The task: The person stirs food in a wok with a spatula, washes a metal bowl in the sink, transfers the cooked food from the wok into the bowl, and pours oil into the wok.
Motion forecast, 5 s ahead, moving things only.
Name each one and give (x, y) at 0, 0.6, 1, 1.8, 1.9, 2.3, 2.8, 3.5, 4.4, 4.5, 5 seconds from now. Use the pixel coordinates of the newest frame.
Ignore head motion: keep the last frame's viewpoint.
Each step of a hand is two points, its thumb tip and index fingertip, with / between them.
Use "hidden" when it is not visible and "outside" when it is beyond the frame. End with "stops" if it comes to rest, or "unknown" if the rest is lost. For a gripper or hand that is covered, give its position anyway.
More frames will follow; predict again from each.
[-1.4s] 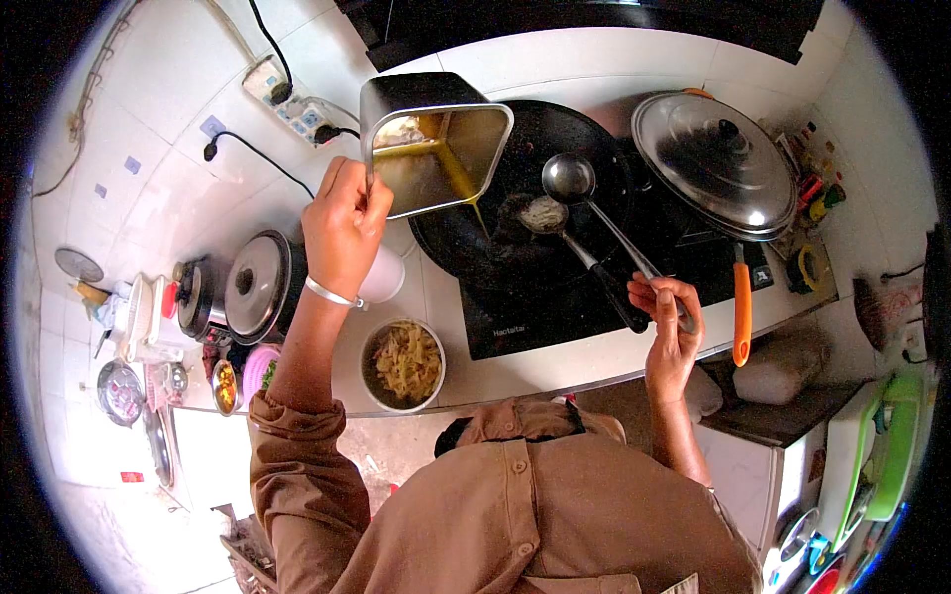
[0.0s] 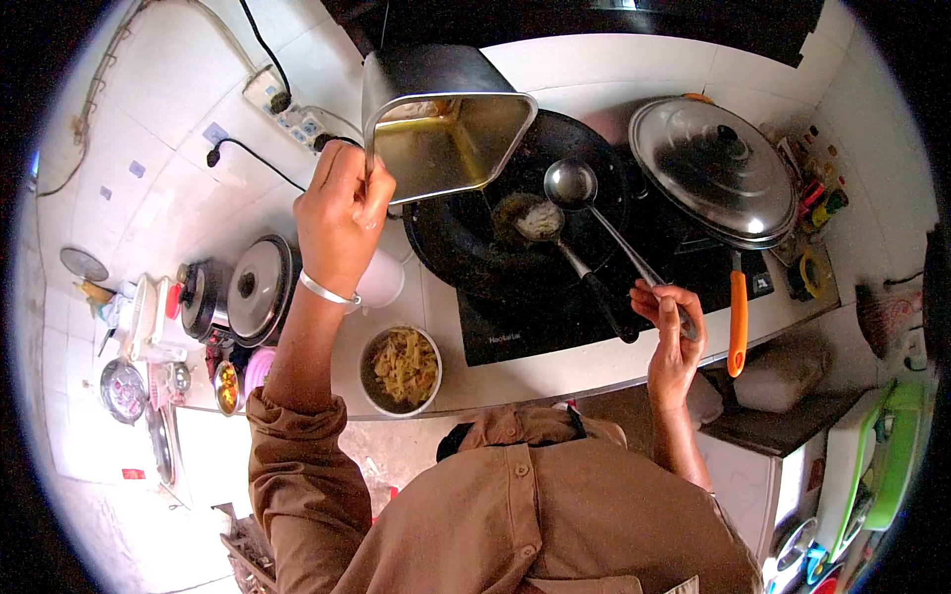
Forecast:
square metal oil container: (443, 131) (436, 102) (433, 77) (451, 97) (454, 105) (454, 112) (462, 162) (398, 228) (320, 381) (335, 378) (335, 359)
steel ladle: (615, 236) (614, 233) (611, 236) (622, 239) (621, 240) (613, 246) (578, 278) (480, 310) (297, 429) stops
left hand: (377, 161)/(363, 174) (365, 143)/(355, 153) (361, 122)/(351, 127) (404, 144)/(397, 144) (411, 151)/(404, 151) (422, 164)/(412, 163) (419, 195)/(410, 189) (359, 275)/(360, 276) (311, 410)/(314, 417) (325, 404)/(329, 407) (350, 440)/(356, 436)
right hand: (674, 298)/(655, 290) (676, 298)/(658, 290) (672, 301)/(656, 293) (686, 298)/(668, 292) (685, 299)/(667, 292) (672, 312)/(659, 305) (633, 336)/(618, 330) (609, 362)/(593, 353) (366, 442)/(353, 416) (373, 438)/(367, 418) (370, 459)/(362, 446)

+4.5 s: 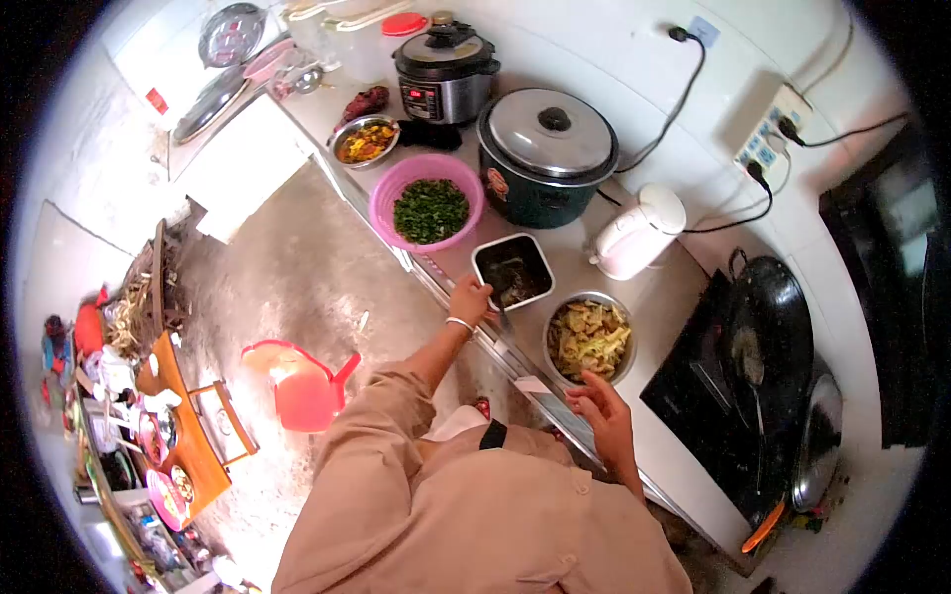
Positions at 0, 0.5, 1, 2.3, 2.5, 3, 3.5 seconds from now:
square metal oil container: (513, 272) (525, 257) stops
pink colander of chopped greens: (426, 203) (426, 203) (426, 203) (538, 281) (566, 309) (530, 306) (422, 204)
left hand: (489, 284)/(486, 289) (459, 330)/(457, 328) (418, 309)/(428, 309) (476, 347)/(482, 334) (506, 373)/(513, 357) (472, 369)/(484, 355) (389, 264)/(394, 266)
right hand: (581, 399)/(583, 373) (552, 408)/(545, 385) (506, 414)/(498, 395) (598, 351)/(610, 315) (596, 361)/(622, 317) (512, 341)/(521, 292) (503, 300)/(506, 272)

